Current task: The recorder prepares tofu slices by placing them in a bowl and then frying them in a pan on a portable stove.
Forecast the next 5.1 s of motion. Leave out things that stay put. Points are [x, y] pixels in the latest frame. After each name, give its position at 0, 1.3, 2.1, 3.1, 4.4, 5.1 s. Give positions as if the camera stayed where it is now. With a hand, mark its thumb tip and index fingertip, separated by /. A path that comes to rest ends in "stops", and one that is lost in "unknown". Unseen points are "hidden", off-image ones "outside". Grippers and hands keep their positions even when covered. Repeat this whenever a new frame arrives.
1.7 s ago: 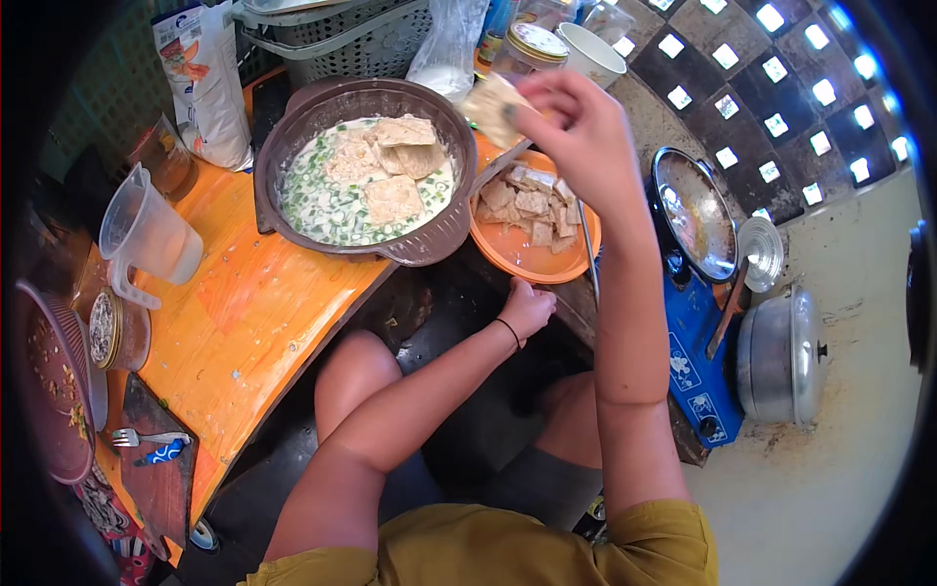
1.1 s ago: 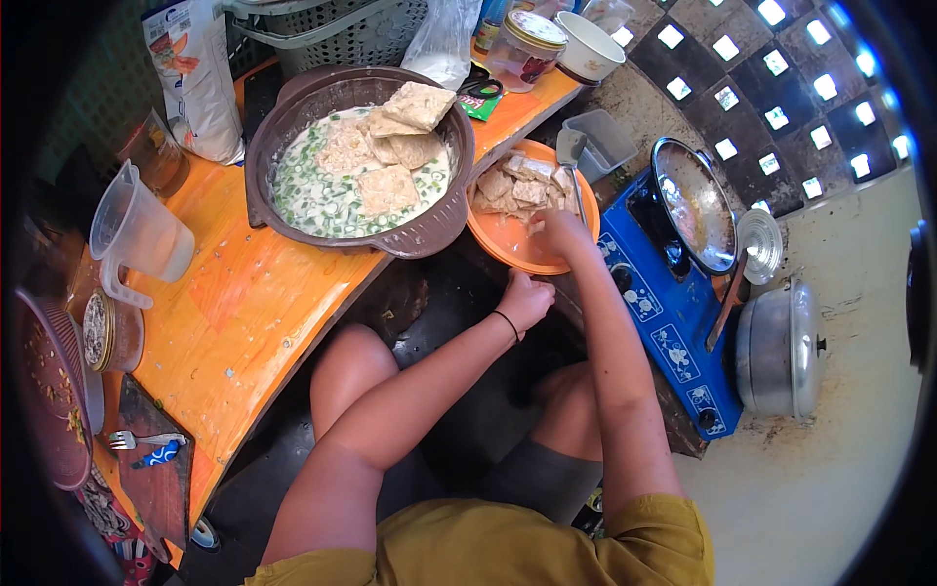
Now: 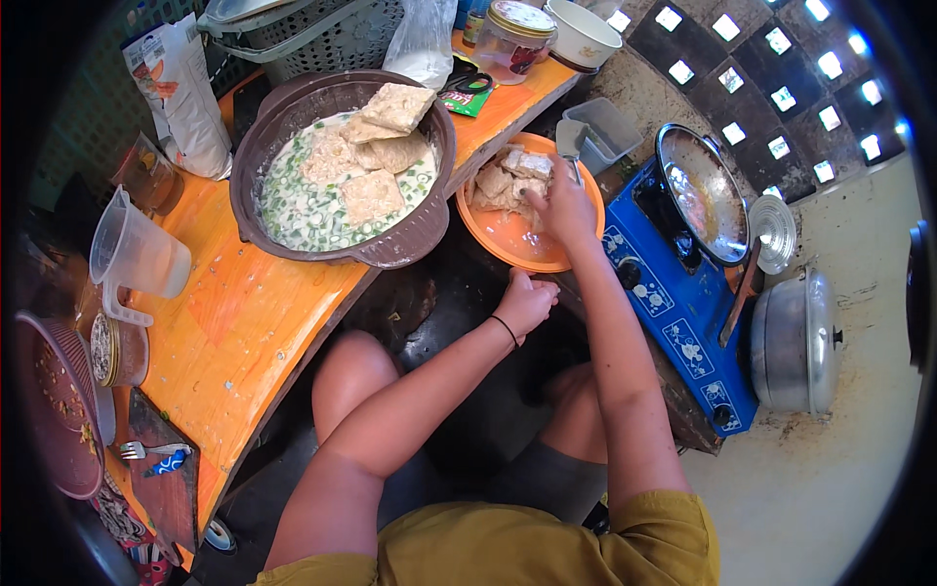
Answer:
pale tofu slice: hidden [518, 221] [537, 189] [413, 159] stops
pale tofu slice: hidden hidden hidden [520, 245] [527, 245] [542, 139]
right hand: [531, 193]/[552, 177] [525, 238]/[533, 220] [554, 194]/[554, 180] [529, 232]/[524, 223] [539, 219]/[539, 212] [550, 146]/[546, 125]

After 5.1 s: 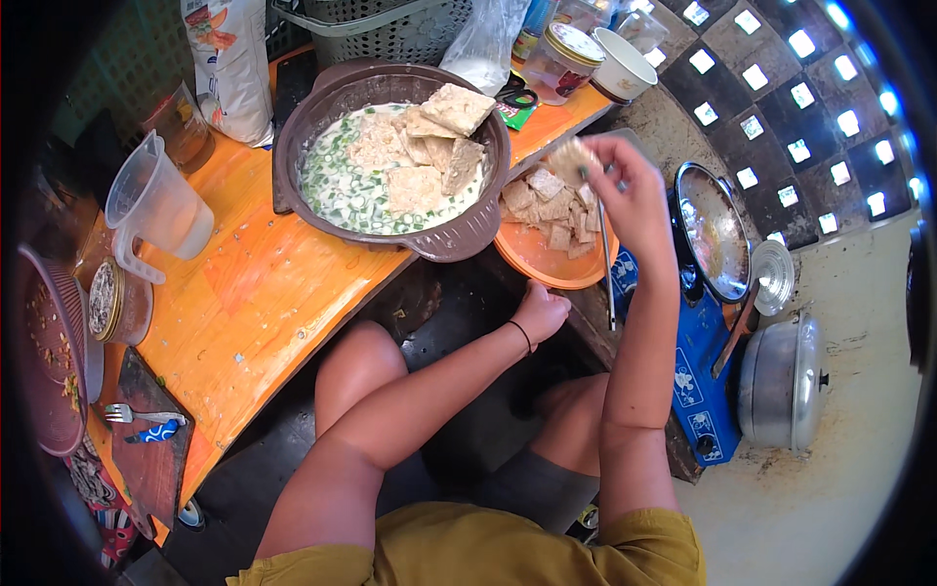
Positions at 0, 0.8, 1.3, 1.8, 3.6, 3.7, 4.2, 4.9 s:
pale tofu slice: [572, 161] [408, 192] stops
pale tofu slice: hidden [539, 182] [539, 250] [532, 257] [437, 160] stops
right hand: [586, 170]/[585, 149] [543, 199]/[550, 177] [545, 264]/[546, 243] [542, 264]/[542, 248] [540, 199]/[547, 183] [539, 199]/[547, 181] [540, 207]/[544, 185] [535, 270]/[547, 251]

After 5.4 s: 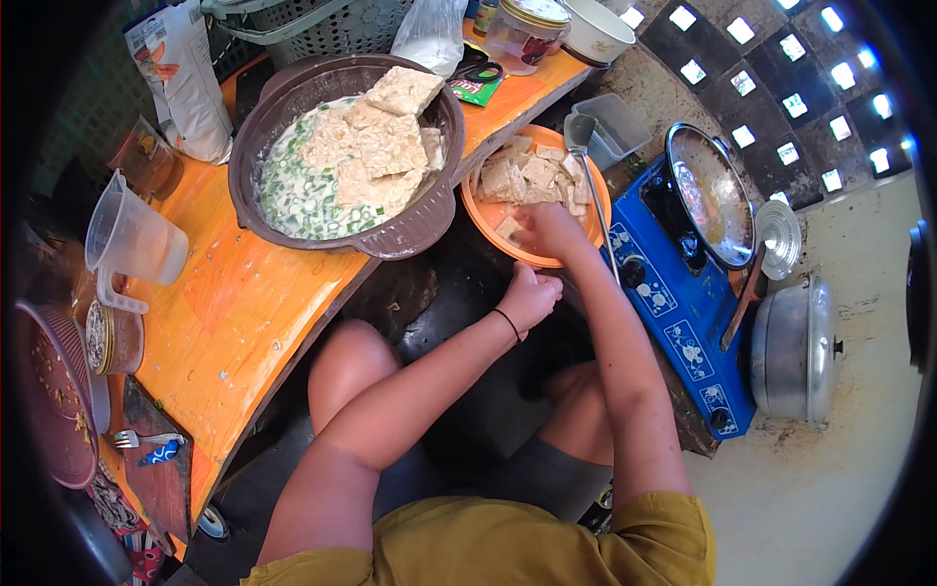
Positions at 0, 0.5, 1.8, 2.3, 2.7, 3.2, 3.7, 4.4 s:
metal spatula: [590, 179] [590, 179] [590, 179] [590, 179] [590, 179] [607, 181] [658, 181] [753, 245]
pale tofu slice: [509, 229] [518, 232] [354, 104] stops
pale tofu slice: hidden hidden [498, 178] [530, 235] stops
left hand: [562, 281]/[545, 270] [562, 280]/[548, 271] [558, 274]/[567, 275] [555, 280]/[553, 269] [554, 282]/[550, 268] [549, 280]/[538, 263] [551, 285]/[534, 266] [559, 299]/[545, 277]
right hand: [521, 238]/[528, 224] [521, 245]/[526, 225] [501, 182]/[507, 167] [542, 220]/[547, 216] [575, 218]/[578, 208] [609, 261]/[606, 244] [661, 206]/[662, 200] [760, 262]/[758, 259]

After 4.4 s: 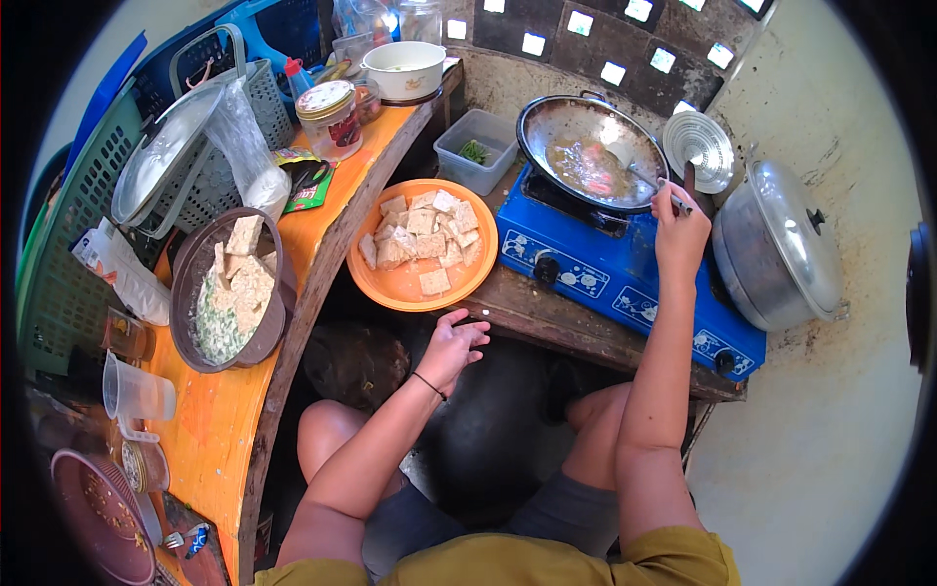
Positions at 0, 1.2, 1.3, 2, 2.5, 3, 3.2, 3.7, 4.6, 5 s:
metal spatula: [641, 174] [658, 171] [660, 164] [620, 159] [632, 165] [634, 179] [626, 174] [617, 172] [643, 175] [604, 160]
left hand: [477, 327]/[465, 311] [473, 325]/[460, 310] [474, 324]/[460, 309] [474, 325]/[460, 309] [475, 324]/[459, 309] [474, 325]/[461, 309] [475, 325]/[462, 309] [473, 328]/[460, 311] [495, 310]/[479, 302] [489, 311]/[473, 297]
right hand: [664, 186]/[665, 183] [662, 181]/[661, 174] [669, 182]/[669, 174] [659, 169]/[649, 168] [654, 175]/[650, 170] [667, 177]/[656, 177] [665, 173]/[651, 174] [646, 173]/[638, 174] [679, 164]/[665, 161] [662, 153]/[651, 148]

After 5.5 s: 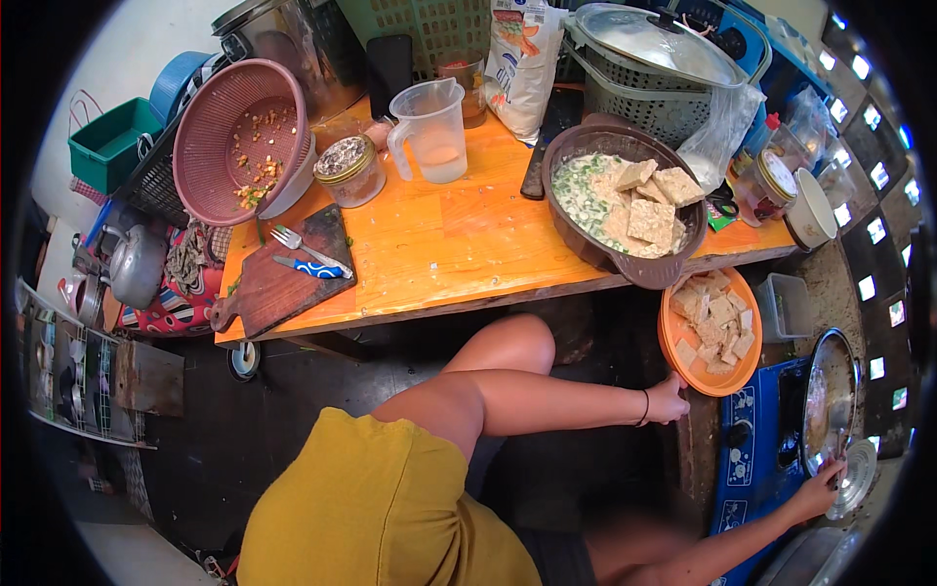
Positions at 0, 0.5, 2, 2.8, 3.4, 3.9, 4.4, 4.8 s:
metal spatula: [837, 444] [826, 450] [825, 454] [832, 466] [851, 446] [844, 457] [843, 466] [825, 452]
right hand: [843, 461]/[841, 457] [844, 466]/[839, 458] [839, 477]/[832, 469] [840, 478]/[837, 469] [840, 467]/[840, 460] [839, 475]/[838, 466] [838, 482]/[837, 473] [837, 473]/[830, 466]

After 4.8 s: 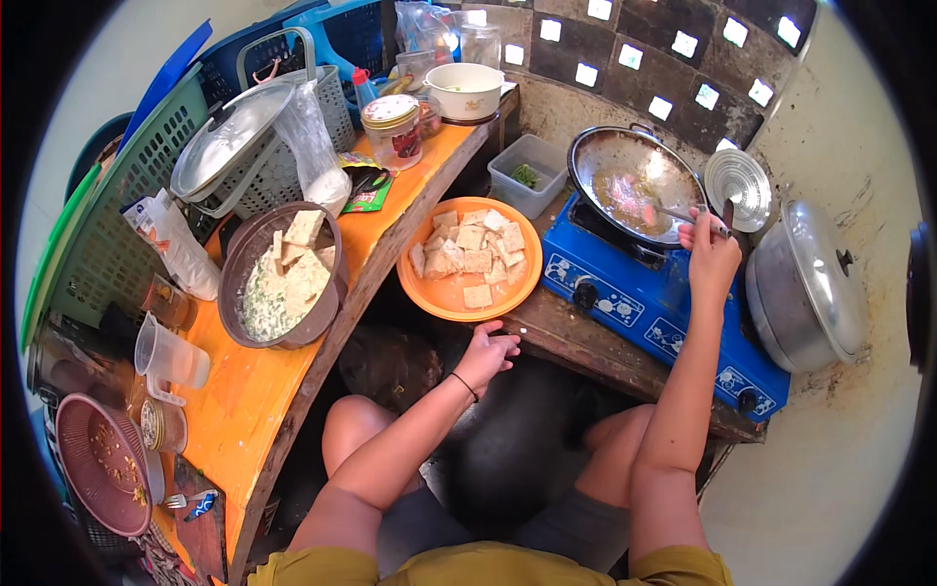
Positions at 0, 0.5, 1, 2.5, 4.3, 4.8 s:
metal spatula: [674, 214] [670, 187] [677, 214] [692, 217] [695, 201] [671, 209]
left hand: [510, 341]/[499, 323] [509, 341]/[499, 323] [517, 339]/[503, 325] [528, 332]/[512, 322] stops

